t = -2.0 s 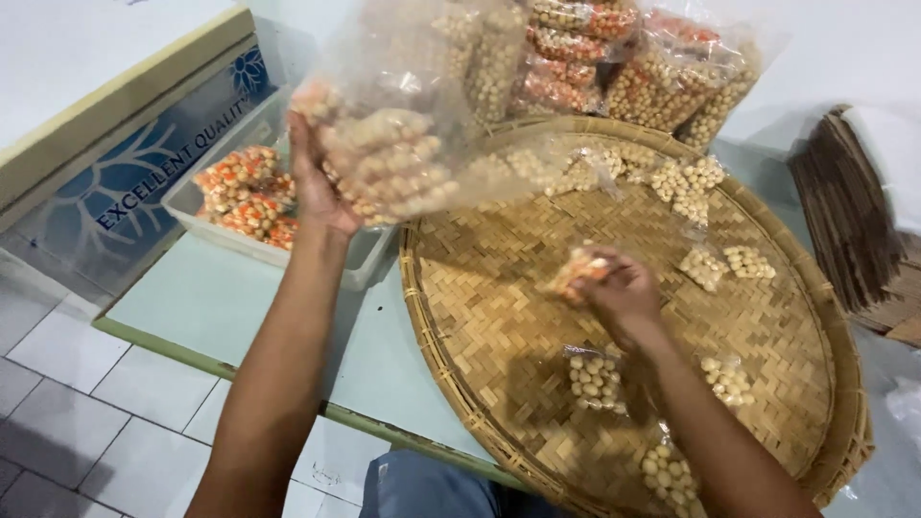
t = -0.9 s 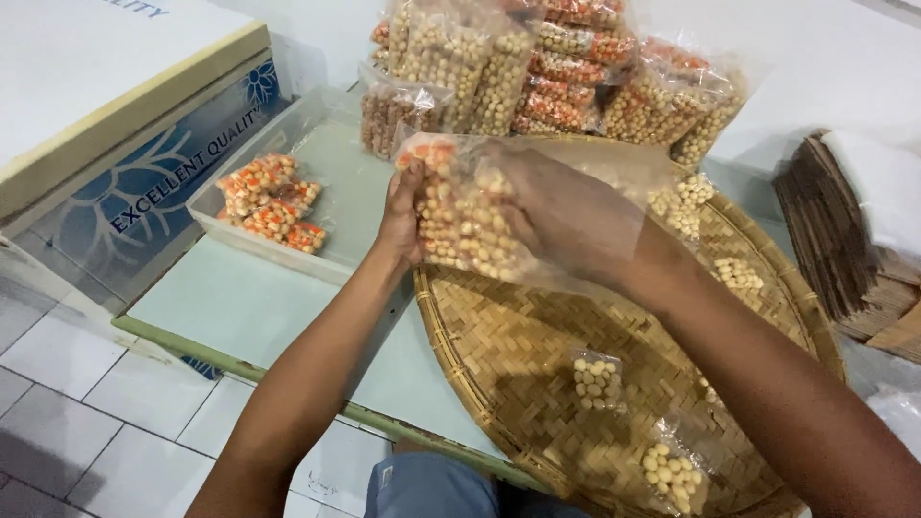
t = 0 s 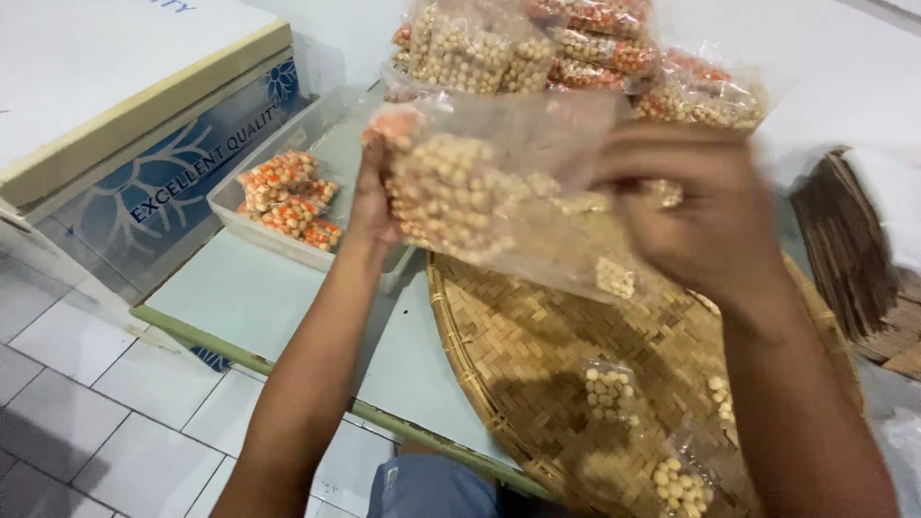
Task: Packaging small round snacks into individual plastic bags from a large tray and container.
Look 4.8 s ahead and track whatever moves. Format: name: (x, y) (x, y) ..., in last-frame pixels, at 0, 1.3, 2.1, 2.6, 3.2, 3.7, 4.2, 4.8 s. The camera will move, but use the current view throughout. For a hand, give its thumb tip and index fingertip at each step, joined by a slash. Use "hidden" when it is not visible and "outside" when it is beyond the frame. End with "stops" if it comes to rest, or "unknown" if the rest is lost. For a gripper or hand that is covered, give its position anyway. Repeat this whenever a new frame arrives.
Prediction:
large clear plastic bag of snack packets: (475, 187) (331, 118) (461, 150) (508, 181) (534, 213) (538, 234) (542, 243) (539, 209)
small packet of orange and cream snacks: hidden (407, 176) (623, 285) (639, 280) (681, 248) (541, 195) (541, 201) hidden
left hand: (373, 138)/(420, 131) (224, 100)/(262, 80) (375, 112)/(424, 106) (427, 131)/(473, 131) (442, 167)/(480, 171) (464, 181)/(481, 190) (480, 180)/(490, 191) (458, 163)/(491, 174)
right hand: (623, 184)/(569, 183) (393, 194)/(405, 159) (610, 308)/(630, 260) (636, 286)/(648, 262) (676, 264)/(689, 222) (568, 214)/(568, 192) (597, 232)/(576, 200) (857, 230)/(875, 181)

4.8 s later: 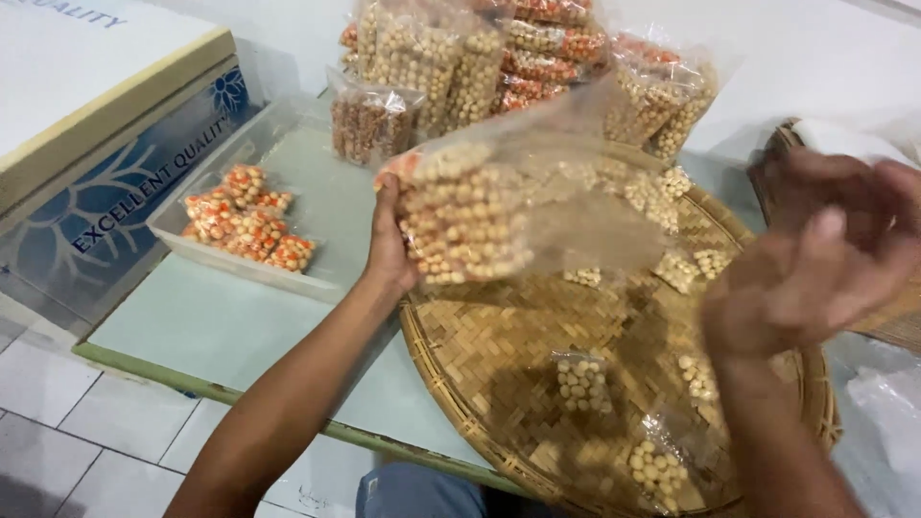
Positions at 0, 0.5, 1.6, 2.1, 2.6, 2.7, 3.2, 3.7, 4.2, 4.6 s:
large clear plastic bag of snack packets: (489, 209) (609, 193) (566, 268) (576, 270) (578, 265) (579, 266) (561, 254) (574, 265) (555, 250) (560, 248)
left hand: (399, 168)/(439, 176) (522, 178)/(520, 172) (563, 261)/(555, 239) (562, 249)/(557, 239) (567, 248)/(561, 239) (570, 252)/(565, 244) (553, 229)/(546, 225) (562, 245)/(557, 240) (553, 219)/(544, 217) (554, 222)/(548, 185)
right hand: (779, 215)/(796, 163) (624, 233)/(659, 193) (600, 264)/(609, 253) (612, 245)/(624, 236) (675, 230)/(682, 221) (681, 230)/(688, 221) (598, 276)/(610, 237) (659, 232)/(669, 226) (567, 316)/(576, 265) (562, 301)/(572, 261)

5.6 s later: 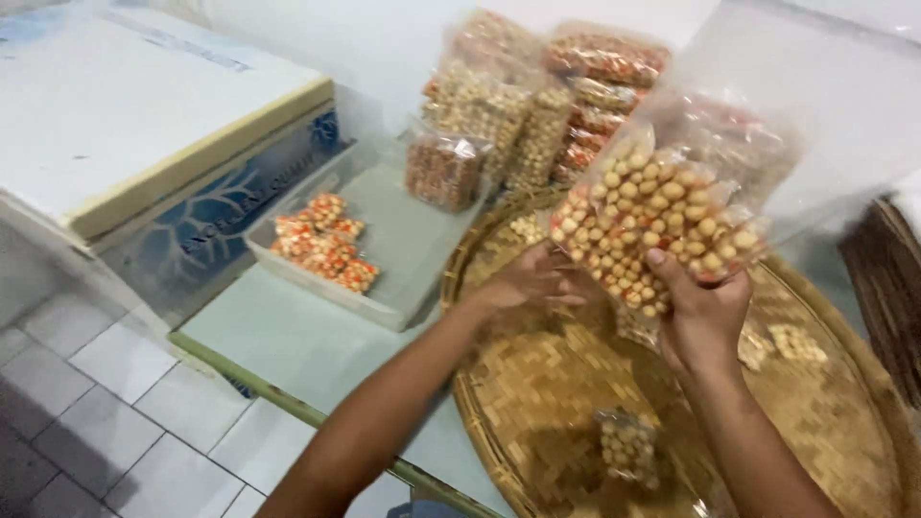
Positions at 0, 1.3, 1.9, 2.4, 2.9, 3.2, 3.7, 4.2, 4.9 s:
large clear plastic bag of snack packets: (676, 194) (342, 129) (391, 132) (512, 175) (529, 190) (530, 188) (537, 191) (543, 197) (551, 200)
small packet of orange and cream snacks: hidden hidden (536, 243) (630, 306) (636, 321) (653, 317) (660, 308) (656, 310) (667, 310)
left hand: (575, 286)/(580, 239) (295, 161)/(324, 146) (354, 157)/(388, 147) (477, 198)/(515, 201) (485, 203)/(522, 206) (488, 204)/(522, 206) (490, 206)/(523, 207) (498, 206)/(528, 205) (501, 207)/(530, 209)
right hand: (646, 249)/(686, 239) (363, 281)/(371, 278) (536, 258)/(556, 224) (621, 320)/(654, 270) (627, 340)/(649, 293) (640, 333)/(678, 280) (645, 326)/(684, 283) (676, 312)/(689, 275) (657, 317)/(693, 276)

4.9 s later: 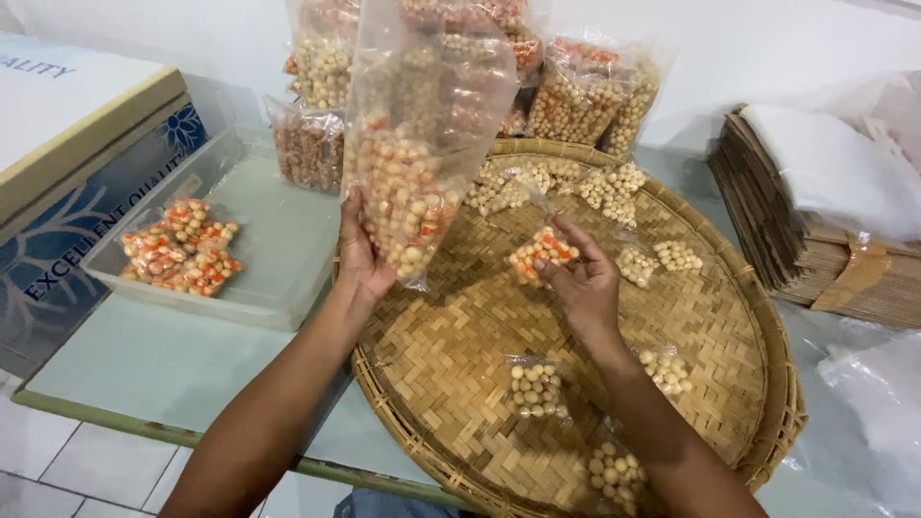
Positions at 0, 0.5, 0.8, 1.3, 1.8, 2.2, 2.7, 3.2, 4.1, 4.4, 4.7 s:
large clear plastic bag of snack packets: (414, 165) (418, 171) (424, 174) (423, 174) (428, 171) (438, 183) (438, 194) (433, 201) (435, 207) (416, 208) (355, 176)
small packet of orange and cream snacks: (543, 255) (543, 251) (542, 255) (540, 258) (585, 200) (631, 54) (530, 188) (519, 226) (473, 278) (449, 281) (416, 237)
left hand: (359, 182)/(399, 179) (359, 183)/(400, 178) (364, 186)/(401, 181) (361, 187)/(401, 183) (364, 189)/(399, 185) (366, 204)/(403, 182) (368, 210)/(369, 179) (366, 208)/(373, 183) (367, 193)/(375, 169) (333, 205)/(353, 163) (265, 180)/(267, 206)
right hand: (534, 263)/(561, 217) (536, 264)/(569, 218) (531, 265)/(555, 232) (541, 263)/(554, 240) (589, 209)/(604, 187) (618, 81)/(659, 32) (544, 185)/(546, 154) (534, 199)/(516, 202) (504, 293)/(461, 278) (507, 305)/(449, 265) (580, 102)/(559, 114)

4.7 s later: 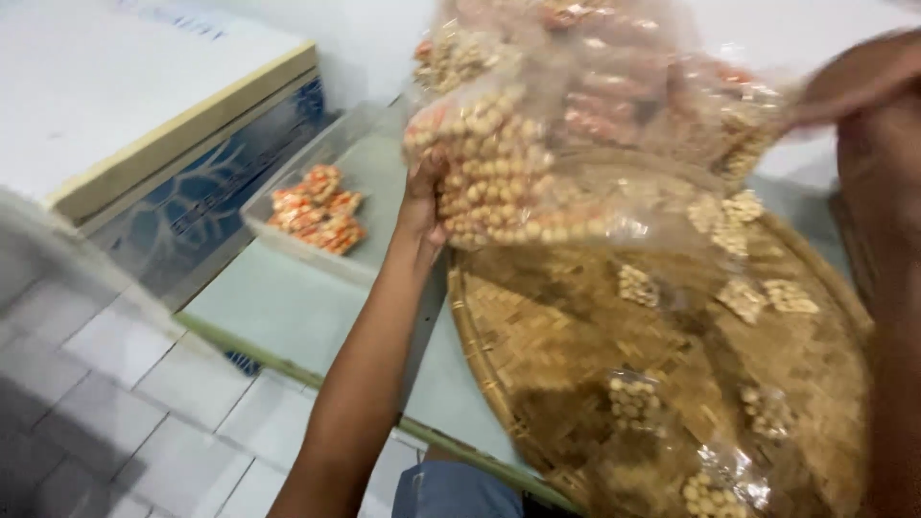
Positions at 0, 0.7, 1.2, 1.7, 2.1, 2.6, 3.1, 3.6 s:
large clear plastic bag of snack packets: (518, 161) (463, 127) (444, 122) (491, 133) (540, 163) (542, 174) (546, 179) (552, 186)
small packet of orange and cream snacks: (564, 227) (507, 181) (485, 165) (545, 190) (570, 224) (581, 243) (586, 252) (591, 253)
small packet of orange and cream snacks: hidden hidden hidden (797, 73) (702, 157) (606, 210) (606, 217) (695, 143)
left hand: (441, 153)/(430, 177) (366, 132)/(411, 111) (354, 116)/(406, 105) (416, 147)/(445, 123) (452, 165)/(464, 146) (473, 168)/(469, 143) (482, 170)/(479, 147) (479, 177)/(481, 142)
right hand: (808, 120)/(777, 129) (473, 177)/(460, 161) (547, 171)/(557, 135) (798, 96)/(832, 57) (736, 161)/(733, 118) (651, 198)/(647, 219) (642, 229)/(615, 203) (677, 178)/(685, 129)

